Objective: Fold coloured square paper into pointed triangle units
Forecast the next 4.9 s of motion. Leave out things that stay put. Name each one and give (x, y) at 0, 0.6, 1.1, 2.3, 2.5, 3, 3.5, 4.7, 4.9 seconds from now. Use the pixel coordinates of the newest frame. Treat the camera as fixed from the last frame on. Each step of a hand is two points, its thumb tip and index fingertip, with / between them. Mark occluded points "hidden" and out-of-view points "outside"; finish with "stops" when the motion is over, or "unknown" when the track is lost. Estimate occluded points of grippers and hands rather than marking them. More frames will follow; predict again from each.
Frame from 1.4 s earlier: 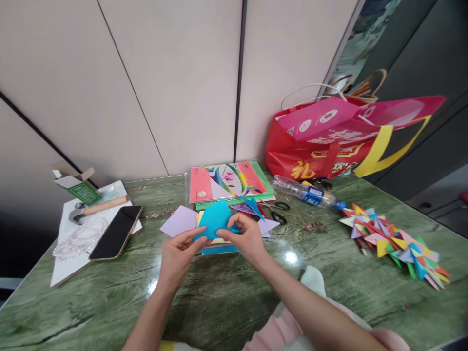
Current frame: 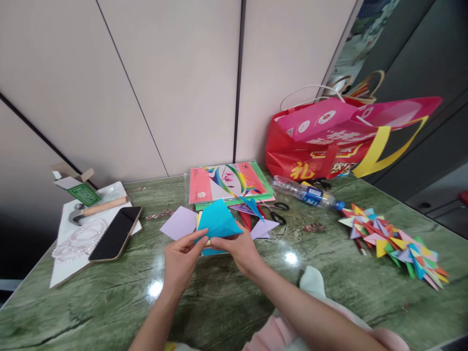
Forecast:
blue origami paper: (218, 219) (218, 220) (210, 216) (220, 223) (220, 223) (218, 225) (216, 247) (213, 259) (213, 259)
left hand: (209, 239)/(207, 231) (210, 240)/(208, 230) (200, 235)/(196, 225) (206, 237)/(196, 218) (205, 236)/(197, 218) (203, 238)/(196, 219) (204, 236)/(203, 226) (213, 242)/(215, 245) (214, 243)/(216, 246)
right hand: (212, 241)/(216, 226) (213, 241)/(213, 232) (224, 228)/(228, 219) (219, 233)/(227, 206) (219, 233)/(226, 207) (219, 234)/(226, 207) (218, 234)/(219, 229) (216, 240)/(205, 231) (217, 241)/(204, 230)

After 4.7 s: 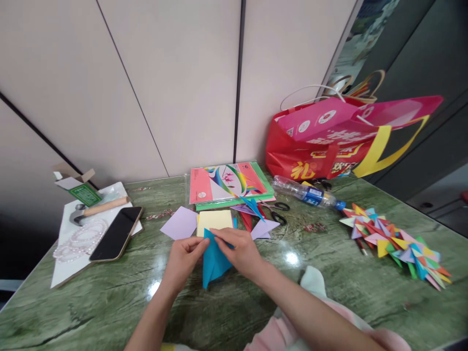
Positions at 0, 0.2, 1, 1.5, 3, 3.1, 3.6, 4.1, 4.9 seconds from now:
left hand: (214, 243)/(216, 246) (214, 243)/(217, 246) (209, 241)/(212, 244) (209, 241)/(205, 237) (212, 244)/(206, 239) (212, 244)/(206, 242) (214, 247)/(208, 243) (214, 248)/(206, 243) (217, 251)/(210, 247)
right hand: (217, 240)/(206, 231) (217, 241)/(205, 231) (213, 251)/(207, 235) (210, 257)/(215, 244) (214, 256)/(212, 239) (214, 256)/(212, 240) (212, 258)/(214, 242) (212, 250)/(217, 239) (217, 235)/(217, 238)

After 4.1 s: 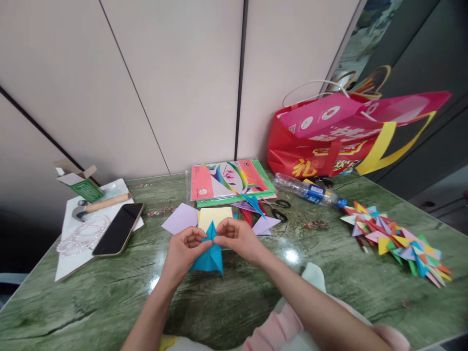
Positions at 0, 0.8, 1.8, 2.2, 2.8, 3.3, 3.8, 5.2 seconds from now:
blue origami paper: (210, 253) (214, 254) (212, 252) (211, 253) (211, 254) (212, 253) (215, 253) (221, 263)
left hand: (215, 243)/(207, 238) (217, 247)/(211, 242) (216, 243)/(209, 237) (215, 242)/(209, 237) (216, 243)/(210, 238) (216, 242)/(208, 234) (219, 245)/(219, 246) (226, 247)/(220, 253)
right hand: (213, 245)/(218, 235) (218, 230)/(218, 234) (216, 233)/(215, 224) (214, 248)/(216, 235) (212, 249)/(215, 236) (213, 249)/(219, 233) (215, 242)/(217, 235) (218, 229)/(218, 235)

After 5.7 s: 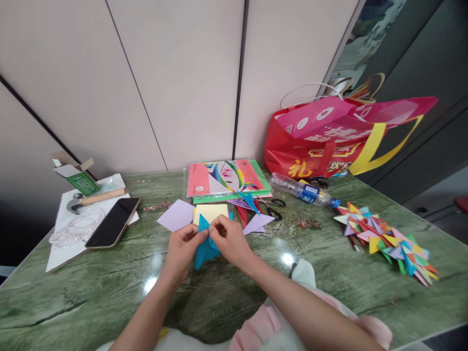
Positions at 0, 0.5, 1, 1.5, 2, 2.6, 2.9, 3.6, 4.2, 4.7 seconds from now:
blue origami paper: (205, 245) (191, 233) (191, 229) (204, 243) (204, 242) (202, 240) (203, 240) (203, 242) (202, 237) (203, 237)
left hand: (210, 231)/(203, 241) (192, 222)/(184, 231) (189, 219)/(187, 225) (207, 233)/(200, 223) (207, 233)/(200, 232) (204, 232)/(200, 232) (205, 233)/(200, 232) (205, 231)/(199, 227) stops
right hand: (212, 229)/(212, 235) (213, 234)/(212, 238) (215, 224)/(215, 229) (210, 223)/(209, 222) (207, 231)/(210, 222) (205, 232)/(210, 224) (209, 232)/(210, 225) (209, 228)/(210, 228) (206, 234)/(212, 222) (205, 233)/(209, 228)

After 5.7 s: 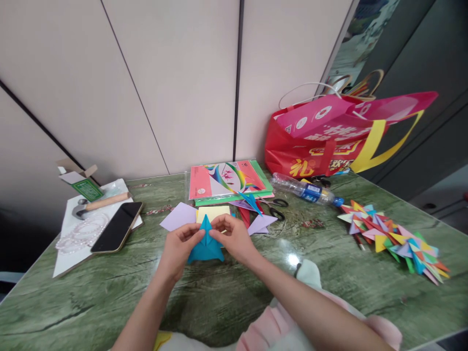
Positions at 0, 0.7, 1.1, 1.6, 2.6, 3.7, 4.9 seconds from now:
blue origami paper: (206, 244) (208, 244) (209, 244) (209, 249) (203, 264) (201, 267) (209, 260)
left hand: (207, 231)/(207, 227) (213, 237)/(215, 238) (212, 239)/(213, 242) (213, 240)/(213, 247) (215, 245)/(214, 255) (214, 255)/(212, 264) (217, 243)/(209, 255)
right hand: (210, 232)/(212, 226) (211, 229)/(213, 229) (212, 228)/(213, 230) (213, 227)/(214, 230) (211, 237)/(212, 237) (213, 245)/(214, 246) (211, 235)/(218, 228)

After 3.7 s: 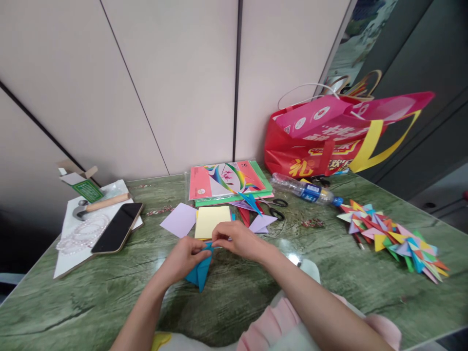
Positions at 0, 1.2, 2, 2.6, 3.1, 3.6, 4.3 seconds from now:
blue origami paper: (201, 267) (209, 260) (206, 249) (207, 246) (206, 245) (206, 246) (206, 236)
left hand: (214, 254)/(212, 264) (217, 243)/(209, 255) (211, 239)/(211, 243) (213, 241)/(213, 243) (212, 240)/(213, 240) (213, 240)/(214, 238) (216, 242)/(216, 233)
right hand: (213, 245)/(214, 246) (211, 235)/(218, 228) (216, 239)/(210, 238) (215, 240)/(212, 239) (214, 244)/(212, 237) (213, 243)/(214, 239) (212, 242)/(217, 232)

